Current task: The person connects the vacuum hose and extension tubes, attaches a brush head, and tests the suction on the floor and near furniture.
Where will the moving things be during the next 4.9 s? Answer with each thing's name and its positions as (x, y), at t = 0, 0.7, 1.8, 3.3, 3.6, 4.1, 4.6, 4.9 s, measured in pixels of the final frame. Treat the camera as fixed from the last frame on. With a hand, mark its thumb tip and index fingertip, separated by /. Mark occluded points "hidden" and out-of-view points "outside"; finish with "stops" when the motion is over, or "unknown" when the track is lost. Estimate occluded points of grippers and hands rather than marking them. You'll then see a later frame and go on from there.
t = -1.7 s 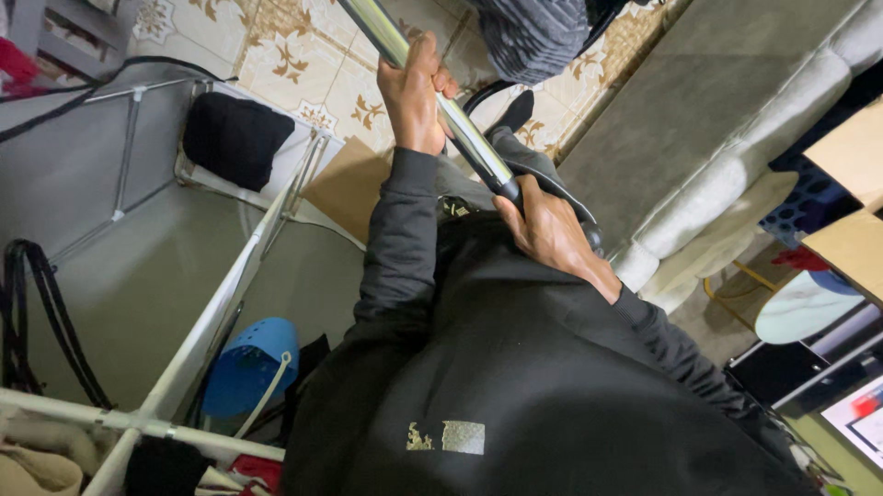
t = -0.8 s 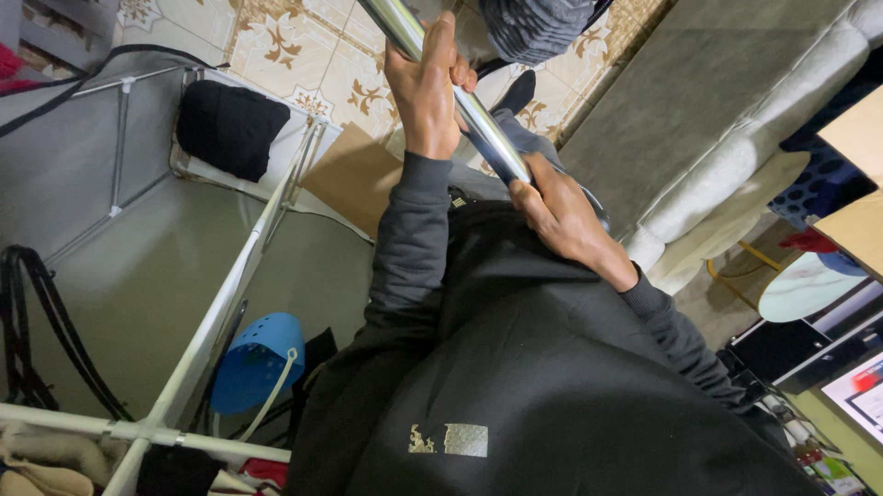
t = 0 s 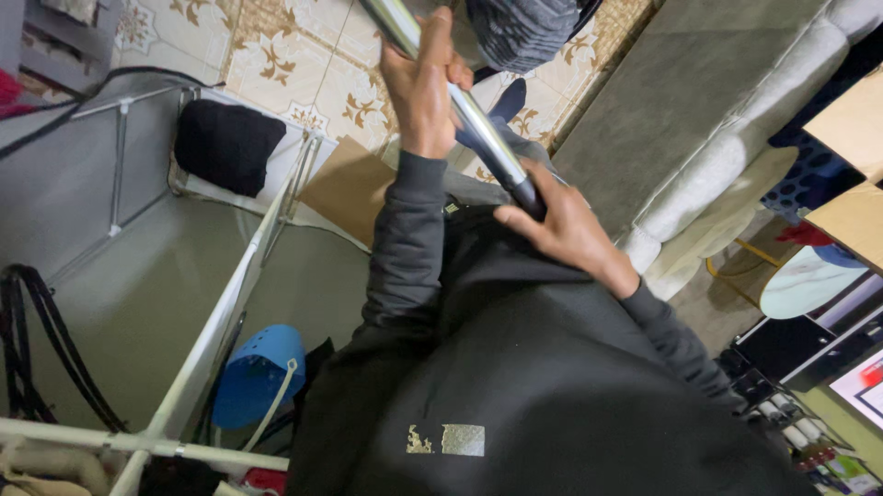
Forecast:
metal vacuum wand with black hose and floor brush: (472, 118) (445, 129) (399, 102) (404, 90) (398, 71) (386, 61) (378, 80) (365, 93)
left hand: (440, 14)/(428, 32) (396, 21)/(386, 48) (368, 36)/(364, 56) (437, 94)/(429, 106) (431, 79)/(420, 99) (408, 62)/(405, 89) (420, 76)/(409, 94) (413, 88)/(403, 102)
right hand: (505, 205)/(511, 175) (492, 215)/(504, 190) (484, 225)/(479, 168) (502, 201)/(500, 162) (498, 197)/(499, 156) (476, 189)/(480, 153) (462, 183)/(465, 146) (453, 190)/(457, 156)

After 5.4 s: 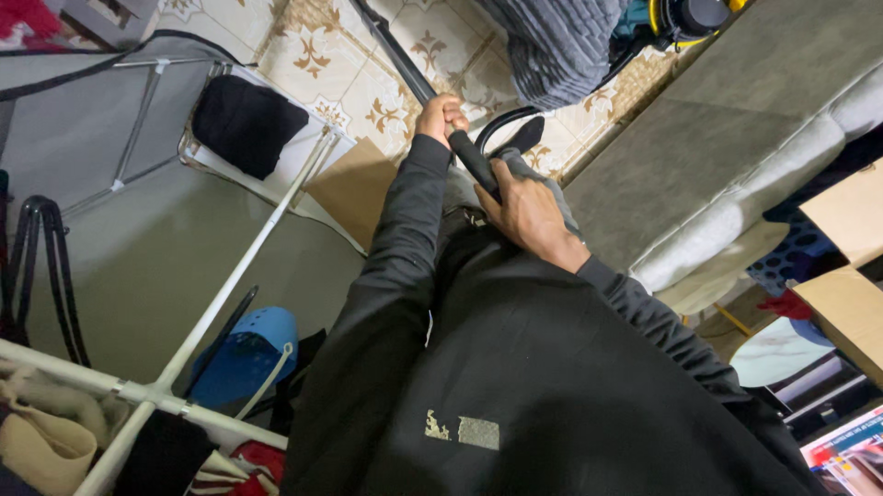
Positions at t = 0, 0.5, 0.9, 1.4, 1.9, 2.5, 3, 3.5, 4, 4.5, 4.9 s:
metal vacuum wand with black hose and floor brush: (422, 88) (410, 82) (398, 68) (401, 47) (426, 66) (479, 94) (483, 101) (521, 89) (523, 93) (514, 93) (481, 83)
left hand: (454, 96)/(441, 108) (443, 83)/(438, 95) (415, 101)/(436, 104) (426, 161)/(437, 161) (458, 162)/(465, 161) (518, 158)/(509, 152) (520, 145)/(524, 169) (568, 159)/(571, 170) (574, 156)/(579, 171) (584, 150)/(582, 160) (584, 167)/(570, 171)
right hand: (477, 191)/(493, 168) (474, 175)/(488, 149) (452, 141)/(462, 115) (430, 108)/(441, 85) (462, 132)/(471, 119) (529, 145)/(526, 137) (682, 123)/(687, 118) outside outside (650, 22)/(640, 33) (497, 110)/(500, 112)

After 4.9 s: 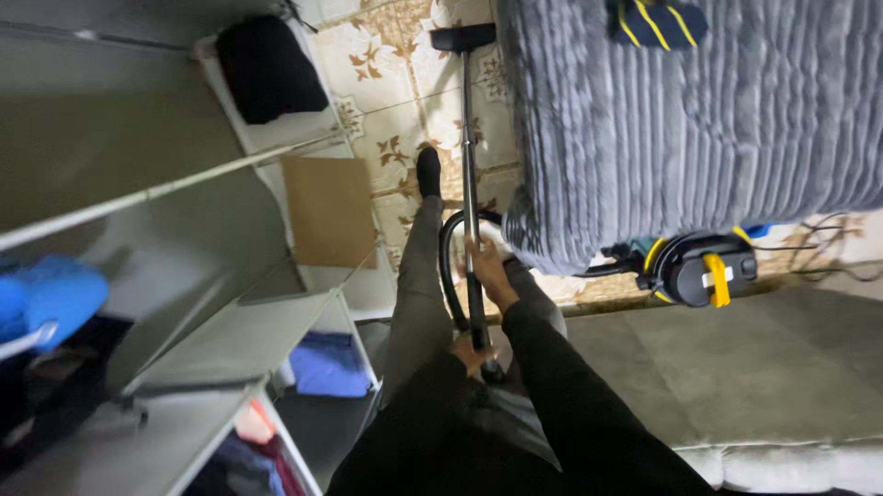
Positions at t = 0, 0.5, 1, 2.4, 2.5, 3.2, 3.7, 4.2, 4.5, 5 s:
metal vacuum wand with black hose and floor brush: (470, 207) (431, 99) (412, 1) (414, 43) (415, 46) (403, 1) (415, 14) (422, 35) (409, 27) (459, 47)
left hand: (502, 346)/(490, 338) (444, 255)/(445, 250) (433, 92)/(430, 98) (442, 188)/(447, 196) (444, 204)/(448, 214) (419, 125)/(429, 129) (419, 70)/(427, 76) (449, 149)/(449, 144) (454, 204)/(448, 191) (422, 191)/(427, 194)
right hand: (466, 241)/(470, 242) (418, 127)/(427, 137) outside (414, 45)/(416, 49) (414, 59)/(416, 64) outside outside (402, 38)/(410, 61) (409, 62)/(419, 79) outside

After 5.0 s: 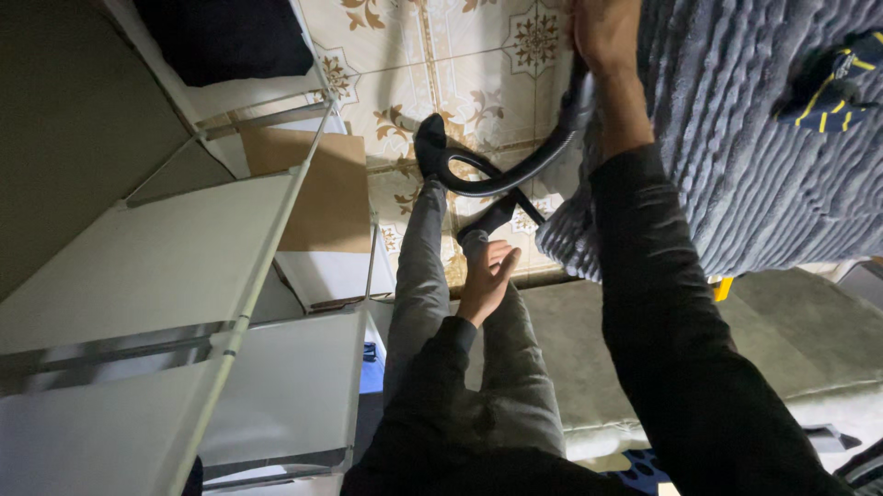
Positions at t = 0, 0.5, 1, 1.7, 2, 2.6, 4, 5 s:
metal vacuum wand with black hose and floor brush: (579, 83) (575, 110) (564, 157) (461, 184) (437, 158) (485, 198) outside (456, 153)
left hand: (516, 253)/(505, 243) (509, 265)/(505, 258) (502, 285)/(502, 281) (501, 295)/(501, 291) (494, 292)/(495, 290) (485, 296)/(486, 294) (478, 248)/(474, 246) (525, 311)/(496, 277)
right hand: outside/(580, 5) (570, 28)/(582, 6) (569, 226)/(584, 195) (474, 248)/(486, 216) (448, 209)/(461, 168) (518, 277)/(528, 244) (420, 69)/(412, 6) (486, 245)/(497, 202)

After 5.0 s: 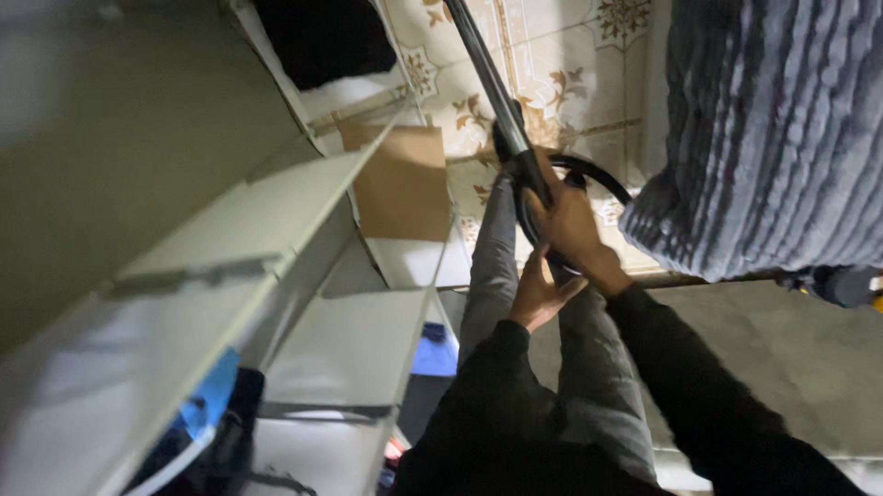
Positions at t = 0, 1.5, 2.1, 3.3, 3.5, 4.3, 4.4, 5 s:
metal vacuum wand with black hose and floor brush: (499, 102) (494, 232) (517, 271) (507, 315) (506, 314) (535, 225) (537, 225) (565, 321)
left hand: (582, 276)/(550, 240) (511, 321)/(503, 300) (566, 395)/(558, 399) (520, 413)/(513, 397) (520, 416)/(515, 399) (530, 415)/(513, 389) (525, 416)/(504, 388) (529, 446)/(509, 409)
right hand: (527, 194)/(539, 148) (482, 250)/(486, 256) (527, 354)/(538, 347) (515, 382)/(532, 371) (509, 378)/(520, 368) (518, 237)/(520, 257) (519, 233)/(522, 253) (534, 355)/(532, 367)

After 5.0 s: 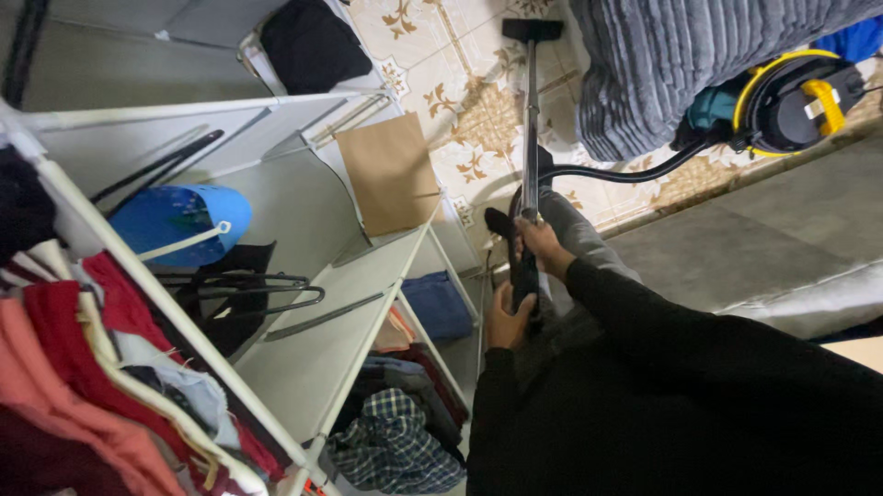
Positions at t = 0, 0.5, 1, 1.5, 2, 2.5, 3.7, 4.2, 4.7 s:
metal vacuum wand with black hose and floor brush: (531, 168) (520, 108) outside (498, 50) (542, 104) (560, 180) (549, 183) (544, 215) (555, 227)
left hand: (532, 298)/(509, 284) (560, 258)/(534, 240) (532, 228)/(512, 224) (530, 207)/(483, 197) (567, 243)/(561, 236) (541, 267)/(534, 259) (541, 295)/(533, 285) (540, 302)/(533, 293) (544, 306)/(536, 296)
right hand: (517, 218)/(518, 230) (510, 128)/(515, 154) outside (477, 88)/(481, 108) (540, 174)/(558, 148) (609, 241)/(610, 208) (609, 240)/(606, 210) (619, 272)/(614, 239) (633, 277)/(623, 248)

